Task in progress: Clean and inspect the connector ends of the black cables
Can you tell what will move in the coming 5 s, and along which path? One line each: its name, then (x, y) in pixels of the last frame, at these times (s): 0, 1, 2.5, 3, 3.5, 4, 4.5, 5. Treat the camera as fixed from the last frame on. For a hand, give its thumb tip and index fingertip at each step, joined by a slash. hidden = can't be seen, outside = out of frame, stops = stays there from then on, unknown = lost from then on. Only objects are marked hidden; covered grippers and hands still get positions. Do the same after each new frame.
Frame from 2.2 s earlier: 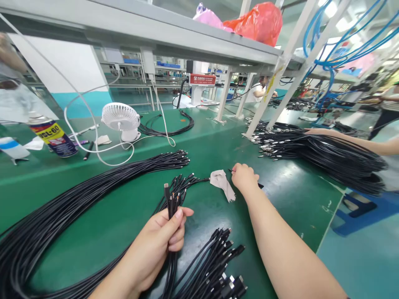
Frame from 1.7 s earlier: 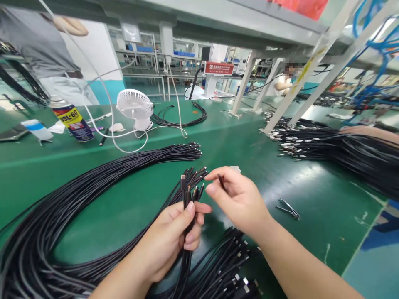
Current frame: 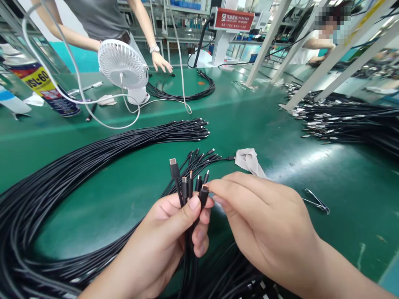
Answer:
small bunch of black USB cables: (190, 226) (191, 228) (190, 230) (188, 228) (189, 230) (188, 233) (187, 239) (189, 244)
black tweezers: hidden hidden hidden (232, 199) (235, 204) (232, 188) hidden hidden
left hand: (207, 197)/(212, 214) (208, 199)/(205, 224) (203, 195)/(217, 205) (201, 188)/(213, 197) (202, 192)/(211, 209) (212, 195)/(206, 197) (211, 201)/(199, 198) (212, 204)/(203, 203)
right hand: (226, 198)/(206, 194) (228, 196)/(208, 187) (229, 193)/(209, 187) (220, 196)/(205, 180) (218, 198)/(209, 196) (229, 189)/(217, 189) (228, 199)/(207, 187) (223, 200)/(207, 188)

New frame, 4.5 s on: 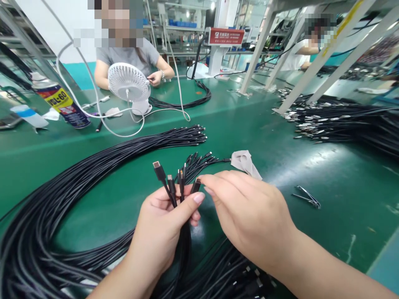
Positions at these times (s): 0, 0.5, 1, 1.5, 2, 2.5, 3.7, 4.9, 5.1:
small bunch of black USB cables: (185, 224) (187, 229) (186, 229) (187, 228) (189, 229) (188, 228) (188, 227) (188, 232) (190, 232)
black tweezers: hidden hidden hidden hidden hidden hidden hidden (244, 175) (232, 185)
left hand: (205, 193)/(195, 192) (206, 196)/(198, 196) (205, 195)/(198, 196) (207, 195)/(198, 196) (210, 195)/(201, 198) (208, 194)/(200, 197) (207, 193)/(200, 195) (213, 196)/(203, 198) (214, 199)/(206, 200)
right hand: (217, 190)/(201, 182) (214, 191)/(201, 183) (217, 188)/(201, 179) (222, 190)/(202, 178) (216, 191)/(203, 182) (220, 190)/(203, 180) (222, 188)/(204, 180) (220, 169)/(212, 166) (207, 180)/(213, 192)

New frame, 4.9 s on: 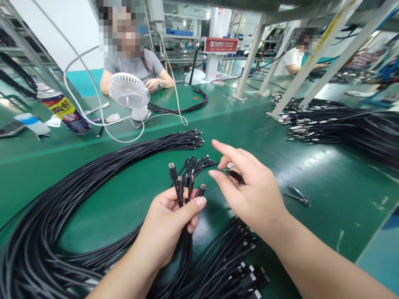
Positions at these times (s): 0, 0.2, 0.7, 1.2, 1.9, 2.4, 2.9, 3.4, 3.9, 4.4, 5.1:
black tweezers: (236, 176) (226, 185) (225, 178) (222, 184) (218, 187) (220, 179) (226, 182) (238, 170) (238, 181) (238, 192) (231, 173)
left hand: (209, 196)/(200, 198) (210, 199)/(203, 201) (208, 195)/(210, 201) (213, 204)/(208, 207) (208, 195)/(210, 212) (201, 194)/(211, 202) (210, 200)/(213, 213) (207, 199)/(212, 208) (207, 196)/(199, 193) (205, 198)/(200, 196) (210, 210)/(208, 191)
right hand: (214, 171)/(207, 168) (203, 182)/(208, 193) (208, 174)/(208, 182) (200, 182)/(200, 193) (198, 185)/(202, 197) (214, 178)/(208, 178) (208, 181)/(212, 196) (218, 163)/(217, 168) (215, 192)/(204, 195) (212, 193)/(199, 193) (214, 168)/(216, 172)

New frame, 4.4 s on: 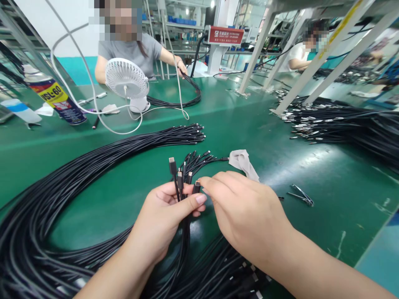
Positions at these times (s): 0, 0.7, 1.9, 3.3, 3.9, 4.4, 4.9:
small bunch of black USB cables: (186, 223) (191, 230) (190, 228) (195, 231) (195, 230) (193, 230) (196, 237)
black tweezers: (243, 190) (237, 169) (227, 178) (230, 183) stops
left hand: (208, 195)/(202, 193) (214, 210)/(211, 189) (208, 196)/(212, 200) (212, 204)/(214, 211) (212, 207)/(218, 213) (217, 211)/(203, 205) (227, 233)/(215, 218)
right hand: (216, 190)/(200, 190) (218, 164)/(219, 168) (220, 179)/(213, 183) (214, 184)/(211, 199) (216, 188)/(212, 198) (210, 183)/(205, 184) (205, 189)/(202, 192)

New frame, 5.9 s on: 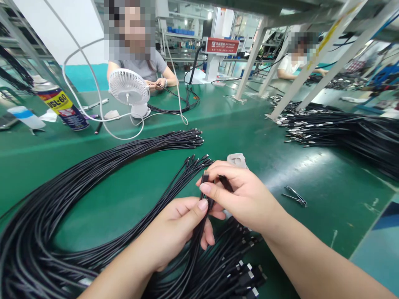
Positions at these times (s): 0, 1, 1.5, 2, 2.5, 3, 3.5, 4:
small bunch of black USB cables: (199, 230) (191, 226) (198, 223) (197, 227) (195, 220) (192, 214) stops
black tweezers: (225, 183) (231, 178) (224, 182) (231, 184) (227, 183) (230, 183) (233, 184) (236, 184)
left hand: (214, 200)/(224, 223) (210, 192)/(212, 192) (209, 190)/(218, 205) (208, 193)/(214, 215) (204, 190)/(210, 211) (199, 183)/(205, 205) (202, 186)/(205, 206) (199, 183)/(202, 208)
right hand: (200, 187)/(209, 188) (207, 185)/(208, 188) (196, 193)/(203, 194) (205, 187)/(212, 196) (206, 186)/(205, 189) (214, 188)/(202, 189) (213, 189)/(202, 189) (211, 186)/(198, 182)

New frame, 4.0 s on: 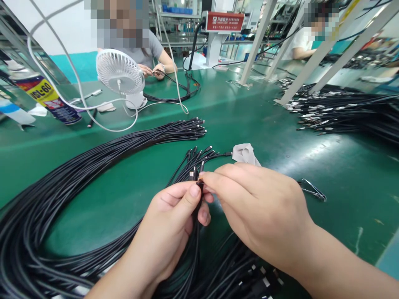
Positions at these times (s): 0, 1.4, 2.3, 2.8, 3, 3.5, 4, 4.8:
small bunch of black USB cables: (195, 223) (196, 225) (192, 226) (191, 231) (193, 232) (192, 232) (194, 238) (198, 237)
black tweezers: (251, 181) (261, 181) (257, 179) (259, 177) (235, 188) (237, 181) (240, 185) (240, 179)
left hand: (202, 180)/(207, 211) (205, 182)/(208, 207) (201, 177)/(210, 187) (198, 176)/(207, 184) (198, 178)/(209, 186) (203, 179)/(212, 185) (207, 182)/(214, 197) (211, 188)/(218, 210)
right hand: (218, 185)/(202, 179) (225, 186)/(203, 177) (220, 186)/(202, 174) (220, 186)/(201, 178) (216, 185)/(200, 181) (218, 180)/(208, 188) (213, 183)/(197, 175) (213, 180)/(216, 188)

